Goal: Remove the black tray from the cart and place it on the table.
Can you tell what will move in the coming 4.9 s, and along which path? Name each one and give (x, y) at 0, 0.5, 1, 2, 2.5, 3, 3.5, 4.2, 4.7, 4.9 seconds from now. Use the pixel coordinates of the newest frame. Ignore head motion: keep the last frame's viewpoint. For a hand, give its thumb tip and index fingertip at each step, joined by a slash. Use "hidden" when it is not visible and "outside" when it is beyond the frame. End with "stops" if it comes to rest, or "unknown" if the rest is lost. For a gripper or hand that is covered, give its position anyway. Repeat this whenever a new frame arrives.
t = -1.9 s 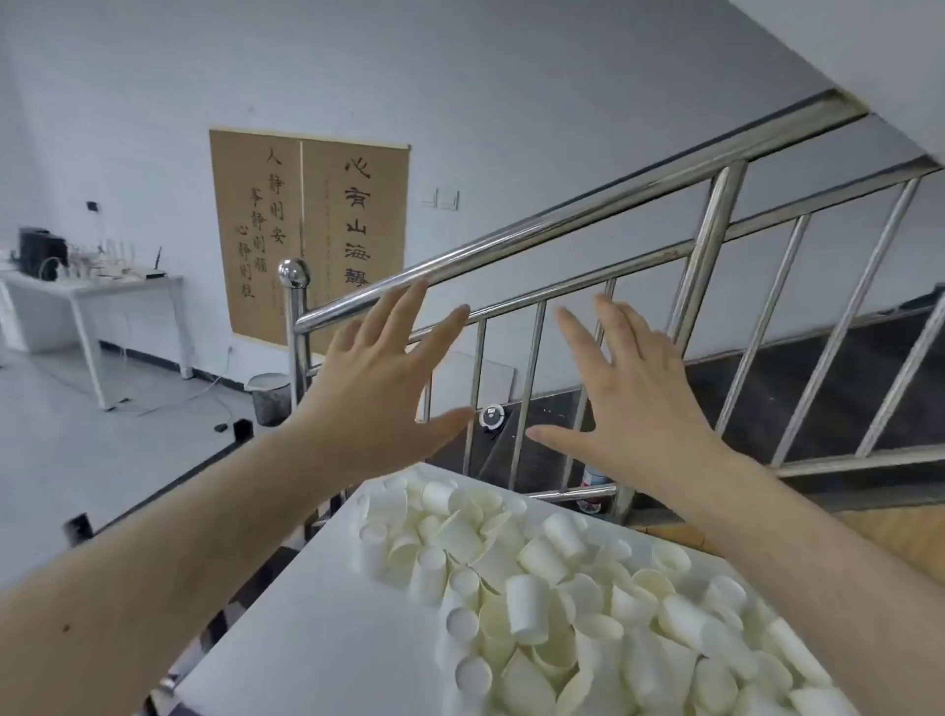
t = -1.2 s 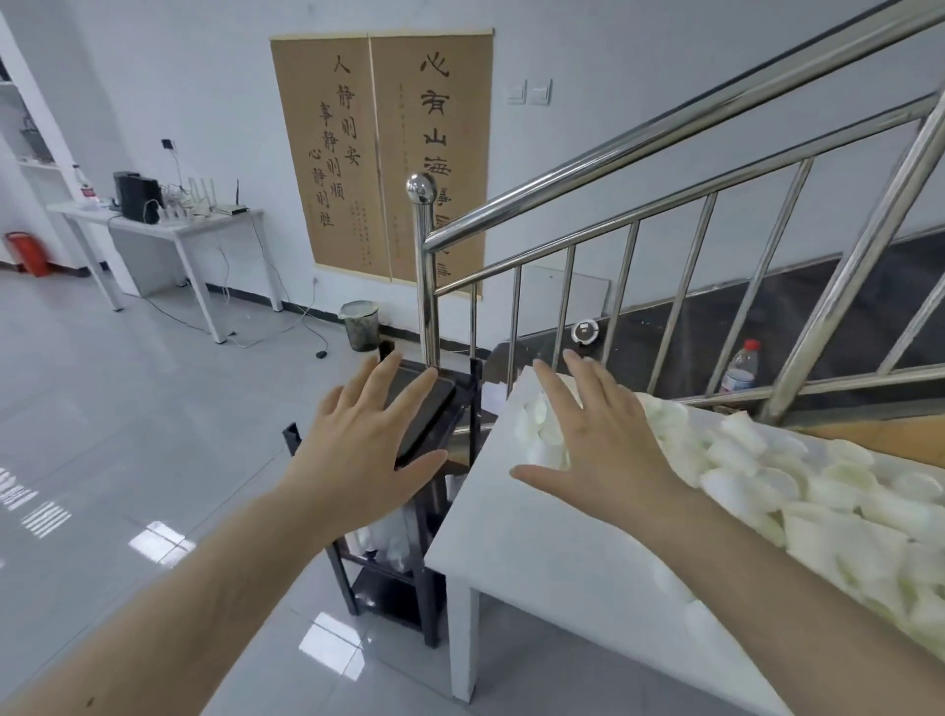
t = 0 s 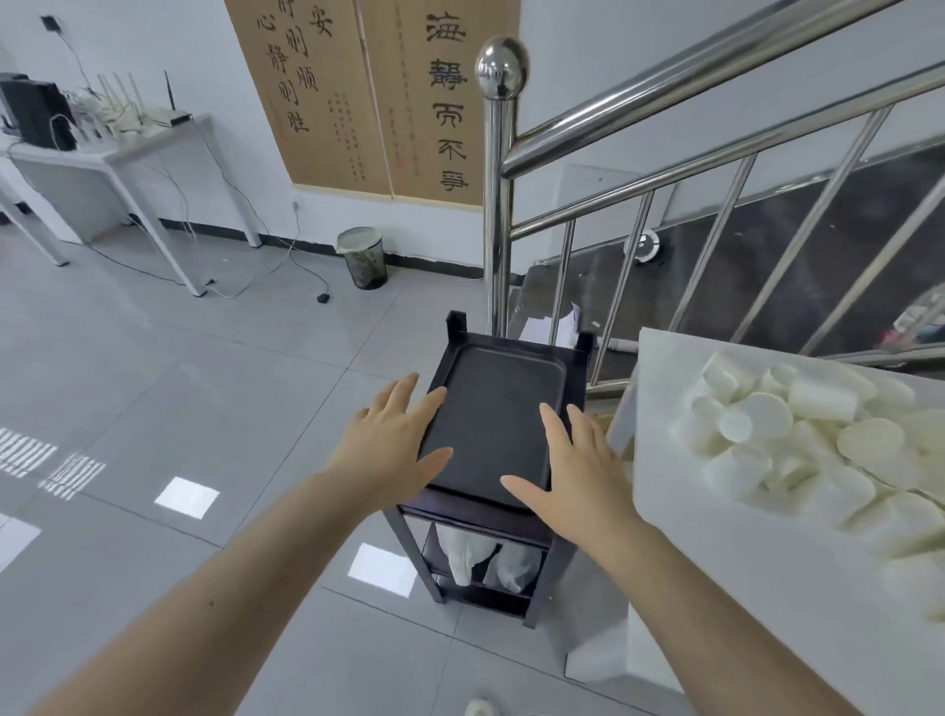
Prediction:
black tray: (493, 421) (493, 421) (493, 421) (491, 433) (510, 432) (563, 542) (672, 637) (778, 607) (777, 617) (772, 623)
left hand: (451, 441)/(441, 375) (473, 371)/(485, 333) (478, 368)/(499, 349) (499, 365)/(505, 356) (492, 358)/(486, 354) (503, 433)/(488, 430) (568, 499)/(573, 496) (642, 511)/(649, 517) (653, 569)/(657, 555) (645, 575)/(646, 556)
right hand: (504, 468)/(546, 395) (488, 415)/(546, 386) (470, 429)/(528, 455) (472, 480)/(521, 514) (525, 517)/(567, 509) (657, 697)/(677, 662) outside outside outside/(929, 619) (940, 658)/(924, 625)

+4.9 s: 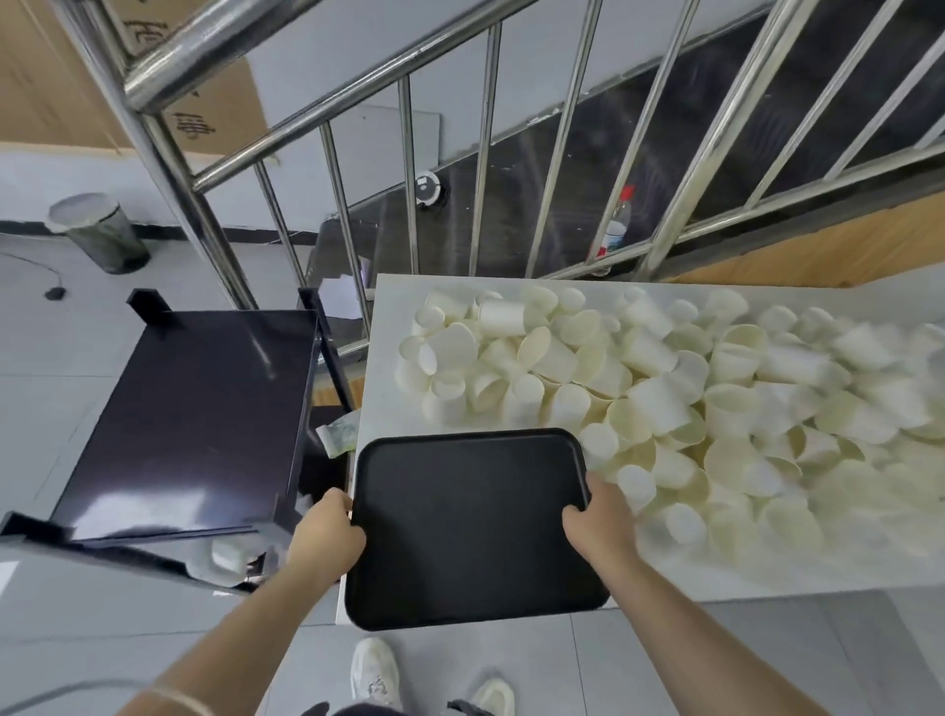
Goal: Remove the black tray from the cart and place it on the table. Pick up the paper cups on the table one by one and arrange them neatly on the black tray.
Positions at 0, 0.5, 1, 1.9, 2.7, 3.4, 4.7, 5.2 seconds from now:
white paper cup: (447, 350) (447, 350) (447, 350) (447, 350) (448, 345) (443, 349) (413, 421) (408, 441)
white paper cup: (545, 354) (545, 354) (545, 354) (545, 354) (545, 354) (545, 354) (464, 407) (456, 442)
left hand: (340, 529)/(348, 508) (350, 524)/(356, 511) (360, 518)/(364, 506) (402, 438)/(391, 397) (412, 398)/(397, 362) (460, 377)/(429, 308) (424, 440)/(411, 386) (413, 467)/(409, 402)
right hand: (574, 514)/(573, 489) (561, 511)/(555, 493) (557, 503)/(560, 481) (507, 432)/(524, 408) (464, 344)/(461, 342) (467, 368)/(452, 370) (466, 428)/(459, 373) (458, 467)/(453, 411)

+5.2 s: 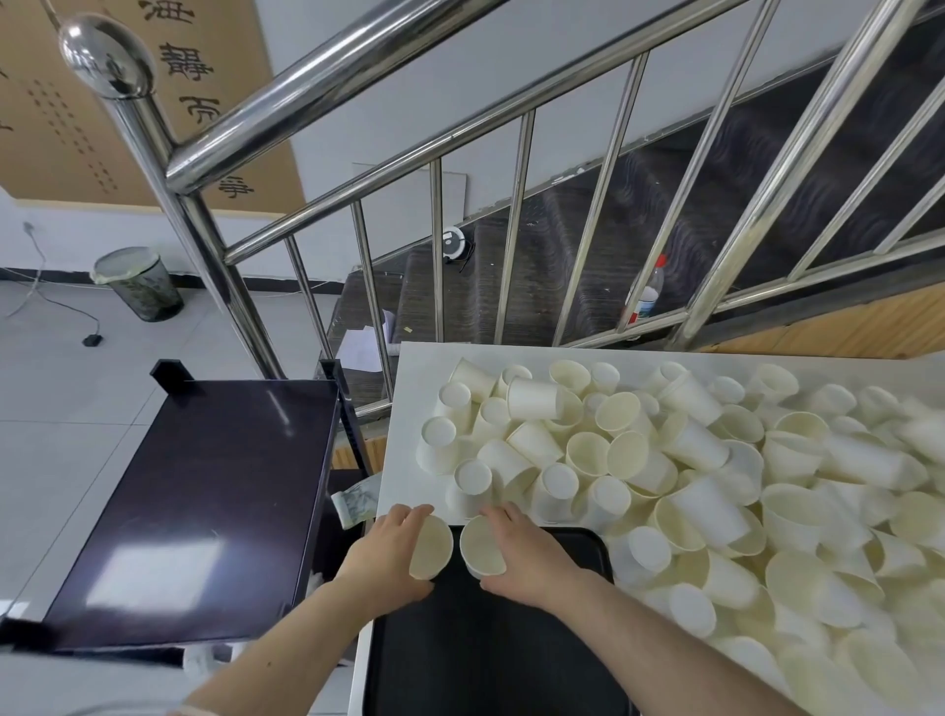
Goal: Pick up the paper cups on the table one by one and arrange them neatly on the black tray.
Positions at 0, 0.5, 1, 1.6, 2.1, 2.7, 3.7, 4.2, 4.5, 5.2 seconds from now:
white paper cup: (471, 487) (471, 487) (464, 488) (480, 469) (450, 468) (436, 471) (435, 466) (458, 466) (507, 476) (548, 536)
white paper cup: (505, 465) (505, 465) (505, 465) (505, 465) (505, 465) (505, 465) (507, 469) (521, 463) (576, 486) (594, 542)
left hand: (434, 576)/(431, 497) (441, 563)/(434, 488) (427, 518)/(415, 463) (481, 495)/(453, 431) (462, 489)/(443, 418) (448, 486)/(428, 420) (446, 482)/(424, 416) (473, 484)/(454, 415) (523, 499)/(507, 426) (547, 550)/(555, 485)
right hand: (483, 578)/(478, 508) (467, 555)/(474, 486) (459, 490)/(464, 455) (508, 454)/(497, 458) (540, 476)/(543, 442) (531, 453)/(516, 453) (490, 487)/(488, 440) (515, 483)/(501, 429) (570, 508)/(555, 441) (589, 568)/(581, 501)

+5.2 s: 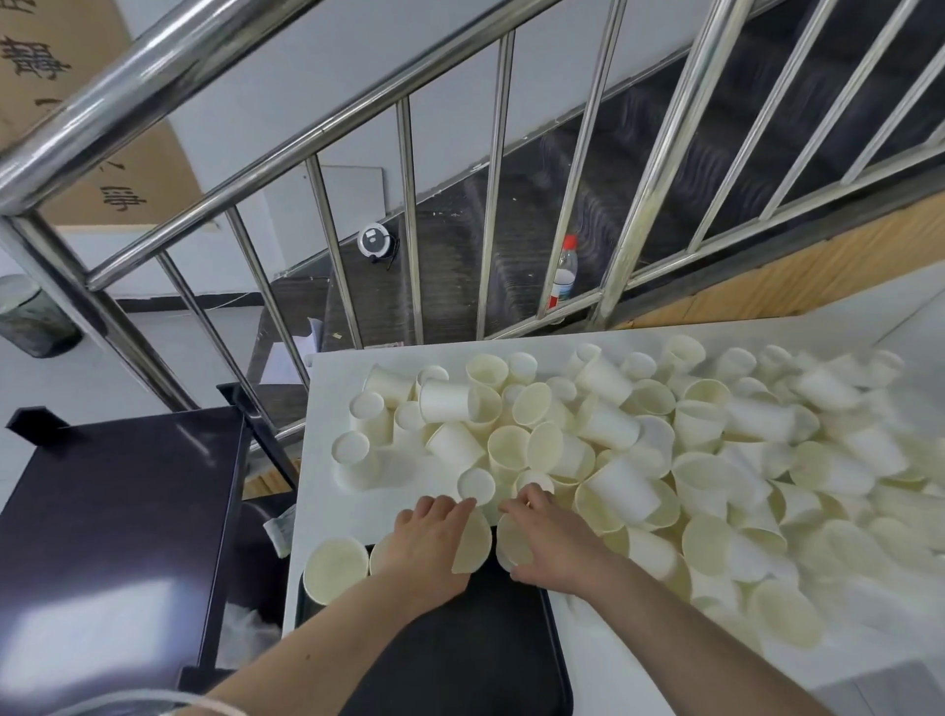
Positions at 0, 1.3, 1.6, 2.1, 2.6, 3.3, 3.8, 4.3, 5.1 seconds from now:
white paper cup: (475, 490) (472, 488) (469, 488) (418, 464) (373, 484) (376, 488) (378, 478) (372, 476) (320, 603)
white paper cup: (447, 402) (447, 402) (447, 402) (447, 402) (446, 400) (444, 408) (417, 439) (418, 443) (406, 591)
left hand: (467, 557)/(472, 488) (413, 507)/(402, 458) (396, 508)/(382, 460) (419, 488)/(381, 428) (385, 495)/(362, 438) (382, 506)/(368, 447) (387, 493)/(376, 432) (377, 497)/(366, 425) (338, 638)/(324, 543)
right hand: (511, 568)/(500, 500) (458, 497)/(462, 459) (458, 497)/(456, 465) (436, 443)/(426, 440) (448, 423)/(448, 383) (444, 427)/(446, 370) (402, 461)/(421, 409) (402, 475)/(413, 390) (392, 642)/(373, 549)

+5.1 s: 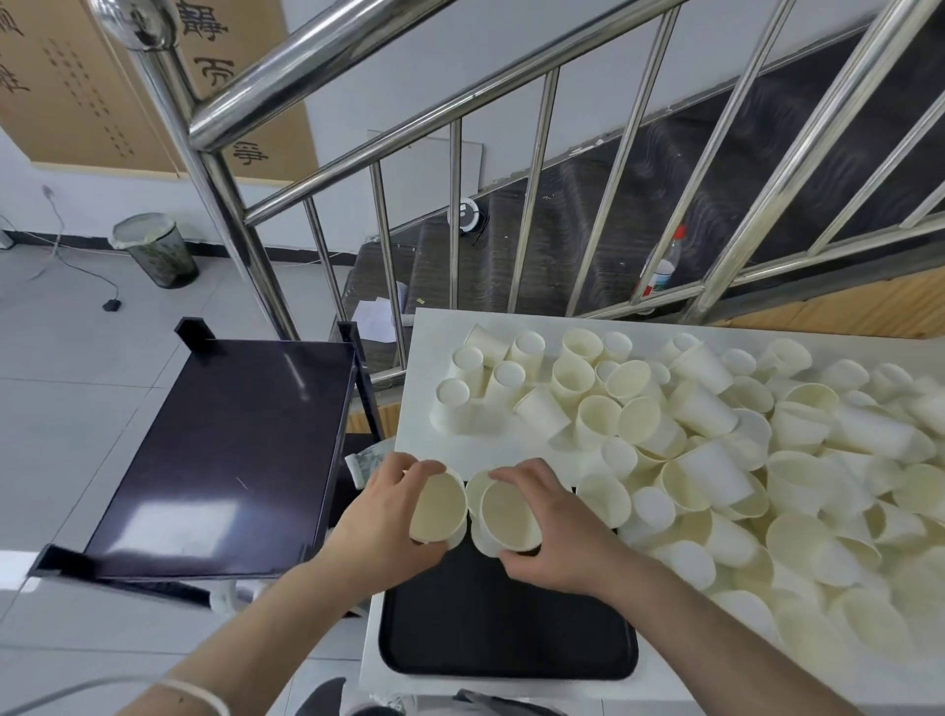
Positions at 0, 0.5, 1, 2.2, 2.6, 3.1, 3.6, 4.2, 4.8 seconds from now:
white paper cup: (437, 508) (440, 551) (435, 553) stops
white paper cup: (506, 517) (491, 559) (490, 563) (491, 544) stops
white paper cup: (450, 404) (450, 404) (450, 404) (450, 404) (450, 404) (448, 412) (447, 411) (451, 413) (507, 439)
white paper cup: (542, 412) (542, 412) (542, 412) (542, 412) (542, 412) (542, 412) (534, 404) (523, 410) (571, 419)
left hand: (454, 537)/(446, 458) (447, 577)/(453, 507) (439, 587)/(449, 505) (450, 440)/(436, 402) (436, 430)/(423, 394) (459, 421)/(421, 369) (467, 413)/(445, 359) (469, 416)/(448, 359) (534, 460)/(514, 390)
right hand: (499, 551)/(487, 471) (491, 588)/(473, 511) (485, 598)/(471, 515) (478, 422)/(464, 387) (464, 405)/(439, 381) (462, 385)/(462, 374) (532, 407)/(531, 377) (519, 422)/(535, 409) (574, 437)/(568, 374)

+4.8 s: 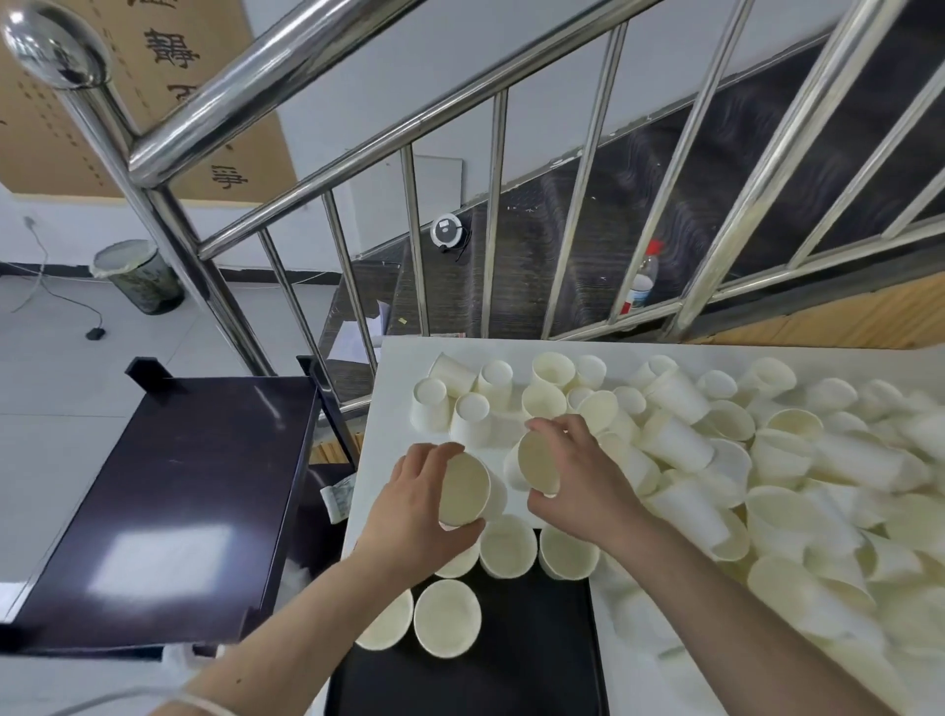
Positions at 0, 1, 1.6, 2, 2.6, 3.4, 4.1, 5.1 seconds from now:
white paper cup: (464, 489) (518, 616) stops
white paper cup: (534, 462) (570, 605) (566, 622) (567, 621) (585, 617) stops
white paper cup: (471, 418) (471, 418) (471, 418) (471, 418) (471, 418) (466, 420) (442, 434) (408, 467)
left hand: (485, 518)/(464, 439) (523, 659)/(532, 577) (514, 647)/(535, 570) (516, 657)/(534, 574) (489, 542)/(476, 492) (426, 467)/(414, 428) (450, 454)/(409, 397) (408, 475)/(405, 421)
right hand: (532, 488)/(526, 417) (596, 654)/(570, 570) (577, 669)/(548, 558) (572, 668)/(551, 559) (537, 532)/(548, 492) (475, 430)/(464, 391) (461, 411)/(454, 420) (438, 421)/(446, 418)

